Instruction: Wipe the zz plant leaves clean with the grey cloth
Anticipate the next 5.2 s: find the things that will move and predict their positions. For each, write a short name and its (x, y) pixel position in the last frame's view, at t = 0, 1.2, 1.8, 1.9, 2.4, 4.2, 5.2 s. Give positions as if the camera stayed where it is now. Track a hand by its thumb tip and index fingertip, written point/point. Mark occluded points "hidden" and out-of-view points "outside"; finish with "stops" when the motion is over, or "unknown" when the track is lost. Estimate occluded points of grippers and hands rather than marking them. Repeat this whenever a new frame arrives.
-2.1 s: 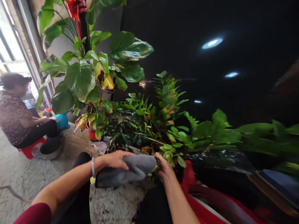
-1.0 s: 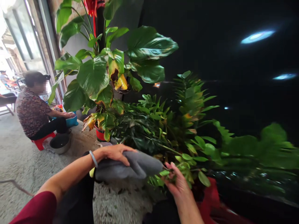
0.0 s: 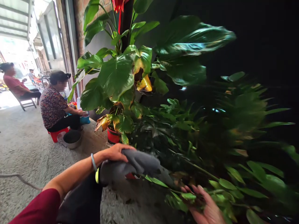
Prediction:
grey cloth with yellow underside: (131, 165) (124, 132) (135, 138) (147, 131) (178, 139) hidden (135, 140)
left hand: (127, 157)/(135, 146) (127, 129)/(126, 117) (134, 138)/(139, 125) (144, 135)/(149, 120) (169, 145)/(181, 129) unknown

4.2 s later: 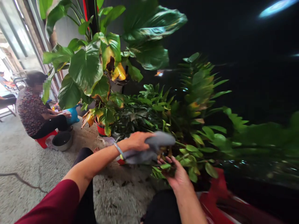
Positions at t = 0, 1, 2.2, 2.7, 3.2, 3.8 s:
grey cloth with yellow underside: hidden (117, 130) (104, 141) (116, 132) (127, 125) (142, 132)
right hand: (169, 158)/(169, 159) (166, 158)/(167, 159) (164, 158)/(166, 158) (165, 157)/(166, 157) (164, 157)/(164, 157) (159, 159)/(160, 158)

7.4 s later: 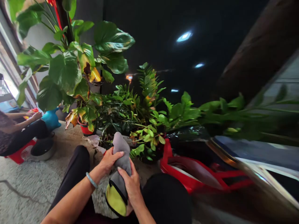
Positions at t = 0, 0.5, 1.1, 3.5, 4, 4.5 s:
grey cloth with yellow underside: (120, 174) (220, 186) (166, 150) (111, 146) (120, 154) (107, 143)
left hand: (125, 153)/(123, 152) (119, 159)/(120, 157) (116, 149)/(117, 142) (107, 142)/(107, 138) (108, 144)/(109, 136) (105, 143)/(106, 136)
right hand: (119, 166)/(125, 157) (217, 171)/(211, 165) (167, 143)/(172, 143) (108, 136)/(112, 130) (116, 141)/(120, 136) (104, 136)/(107, 131)

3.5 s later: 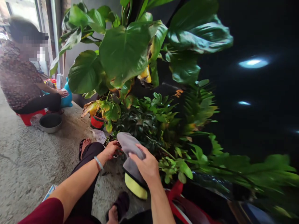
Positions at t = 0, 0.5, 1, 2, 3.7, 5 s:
grey cloth with yellow underside: (133, 163) (142, 179) (129, 157) (133, 141) (124, 158) (125, 144)
left hand: (122, 150)/(122, 145) (123, 152)/(125, 143) (119, 149)/(122, 141) (115, 135)/(122, 140) (110, 135)/(116, 139) (99, 123)/(103, 125)
right hand: (135, 151)/(138, 144) (142, 161)/(146, 155) (128, 148)/(131, 142) (134, 142)/(137, 133) (127, 147)/(130, 140) (127, 128)/(132, 123)

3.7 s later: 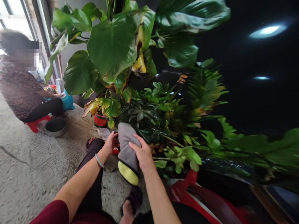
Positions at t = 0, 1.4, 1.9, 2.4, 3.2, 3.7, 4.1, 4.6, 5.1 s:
grey cloth with yellow underside: (128, 152) (127, 138) (126, 148) (143, 155) (145, 147) (131, 138) (145, 137) (177, 143) (139, 132)
left hand: (113, 132)/(119, 135) (101, 122)/(105, 123) (102, 122)/(102, 121) (122, 133)/(122, 127) (125, 137)/(127, 134) (126, 138)/(127, 134) (126, 138)/(125, 134) (126, 137)/(124, 136) (125, 138)/(123, 133)
right hand: (130, 141)/(133, 134) (127, 122)/(131, 117) (123, 132)/(127, 126) (144, 135)/(150, 129) (150, 139)/(158, 137) (130, 130)/(136, 125) (146, 132)/(152, 126) (181, 137)/(197, 132) (141, 131)/(145, 123)

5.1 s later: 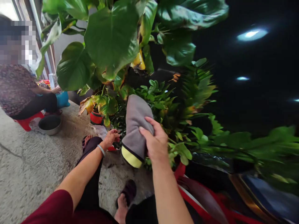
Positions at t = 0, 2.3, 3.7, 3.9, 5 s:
grey cloth with yellow underside: (136, 131) (126, 154) outside (197, 182) (159, 188)
left hand: (121, 135)/(119, 131) (120, 133)/(119, 134) (134, 146)/(134, 144) (135, 147)/(133, 144) (135, 150)/(133, 148)
right hand: (139, 130)/(143, 121) (126, 140)/(127, 135) outside/(256, 218) (213, 181)/(210, 175) (175, 177)/(173, 175)

